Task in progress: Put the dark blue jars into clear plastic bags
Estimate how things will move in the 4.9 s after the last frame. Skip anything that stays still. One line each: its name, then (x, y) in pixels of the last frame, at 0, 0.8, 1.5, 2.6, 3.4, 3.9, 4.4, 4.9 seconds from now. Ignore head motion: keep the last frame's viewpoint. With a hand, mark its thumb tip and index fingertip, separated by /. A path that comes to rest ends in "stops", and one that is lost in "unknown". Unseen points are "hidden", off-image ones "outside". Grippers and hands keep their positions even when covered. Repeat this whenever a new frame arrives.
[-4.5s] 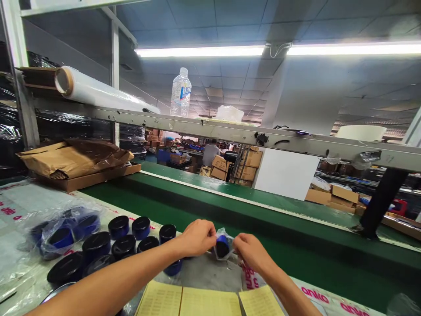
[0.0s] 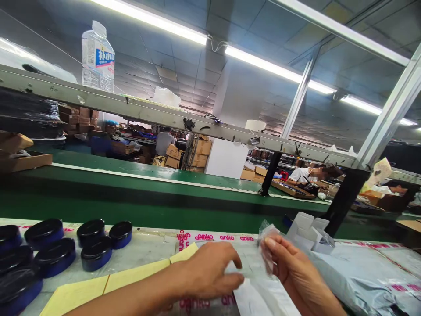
dark blue jar with black lid: (120, 234) (120, 234) (120, 234) (120, 234) (120, 234) (134, 246) (136, 244) (139, 241)
small clear plastic bag: (268, 246) (160, 237) (122, 228) (126, 226) (130, 227) (149, 230) stops
left hand: (244, 284)/(245, 275) (149, 231)/(150, 235) (112, 231)/(105, 234) (115, 232)/(112, 229) (104, 241)/(108, 243) (127, 236)/(120, 242) (125, 243)/(115, 249) (127, 239)/(119, 247)
right hand: (266, 239)/(264, 245) (165, 225)/(171, 237) (131, 226)/(133, 229) (132, 228)/(136, 230) (142, 237)/(137, 243) (154, 249)/(150, 251) (153, 253)/(151, 254) (145, 256)/(149, 251)

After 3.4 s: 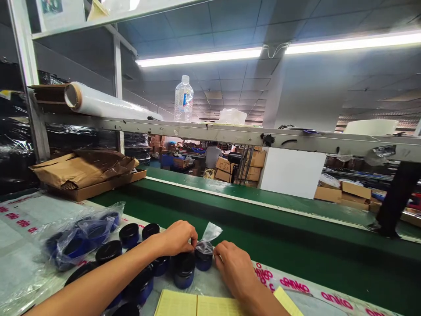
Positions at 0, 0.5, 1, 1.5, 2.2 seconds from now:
dark blue jar with black lid: (204, 258) (218, 264) (218, 261) (220, 259) (229, 241)
small clear plastic bag: (208, 240) (226, 248) (223, 250) (222, 248) (229, 236)
left hand: (190, 248)/(193, 251) (207, 249)/(202, 254) (205, 255)/(200, 259) (206, 251)/(201, 258) (217, 221)/(215, 228)
right hand: (220, 254)/(215, 259) (234, 272)/(230, 273) (232, 276)/(230, 276) (224, 277)/(227, 272) (239, 222)/(243, 230)

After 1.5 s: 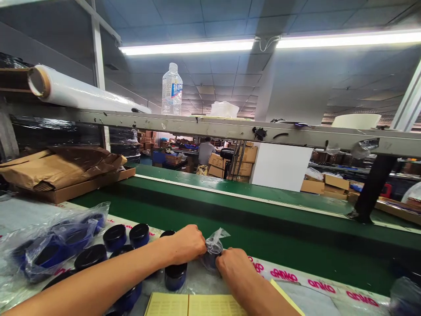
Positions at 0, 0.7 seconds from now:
dark blue jar with black lid: (212, 257) (221, 239)
small clear plastic bag: (214, 246) (221, 234)
left hand: (198, 250)/(193, 258) (209, 219)/(207, 227)
right hand: (217, 274)/(219, 270) (231, 219)/(235, 227)

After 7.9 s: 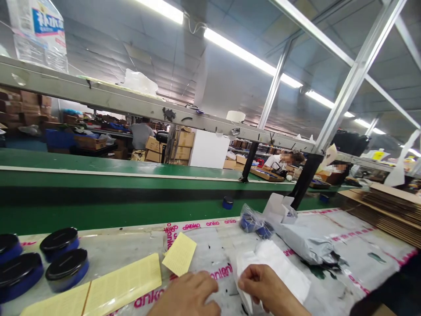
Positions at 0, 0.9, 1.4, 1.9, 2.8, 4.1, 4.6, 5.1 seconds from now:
dark blue jar with black lid: (67, 269) (67, 269) (67, 269) (67, 269) (67, 269) (59, 290) (68, 284) (84, 270)
small clear plastic bag: (245, 285) (284, 256) (196, 251) (100, 259) (72, 253) (68, 270) (73, 274) (90, 260)
left hand: (217, 314)/(212, 314) (239, 310)/(238, 298) (201, 253)/(191, 257) (81, 254)/(80, 264) (32, 286)/(31, 294) (39, 297)/(23, 308) (41, 298)/outside (65, 275)/(74, 275)
right hand: (239, 280)/(244, 288) (283, 240)/(280, 244) (190, 261)/(199, 263) (113, 233)/(130, 242) (93, 258)/(87, 269) (101, 276)/(80, 286) (102, 283)/(88, 296) (103, 255)/(107, 260)

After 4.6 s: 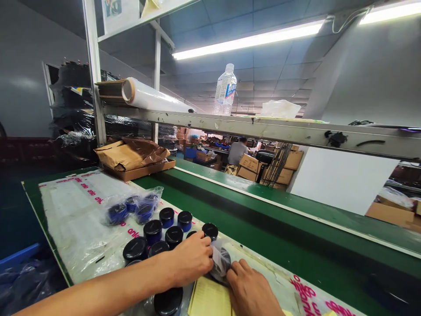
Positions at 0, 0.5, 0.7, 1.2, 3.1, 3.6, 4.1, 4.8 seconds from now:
dark blue jar with black lid: (220, 266) (237, 267) (241, 267) (237, 262) hidden hidden hidden hidden
small clear plastic bag: (220, 259) (237, 258) (241, 263) (238, 259) hidden hidden hidden hidden
left hand: (207, 263)/(201, 269) (223, 259)/(227, 263) (226, 253)/(229, 258) (230, 235)/(231, 242) unknown
right hand: (238, 286)/(228, 287) (248, 263)/(249, 269) (256, 256)/(254, 262) (253, 250)/(248, 247) unknown

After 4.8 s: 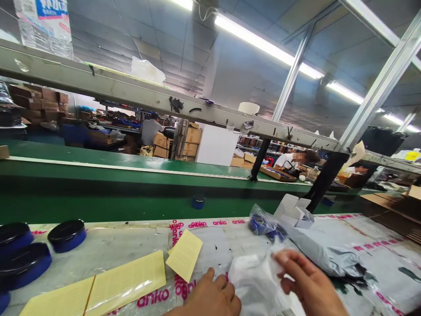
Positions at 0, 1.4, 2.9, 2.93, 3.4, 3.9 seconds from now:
small clear plastic bag: (264, 276) (27, 295) outside outside outside outside
left hand: (236, 311)/(230, 304) outside unknown
right hand: (277, 253)/(279, 260) (46, 280)/(76, 278) unknown

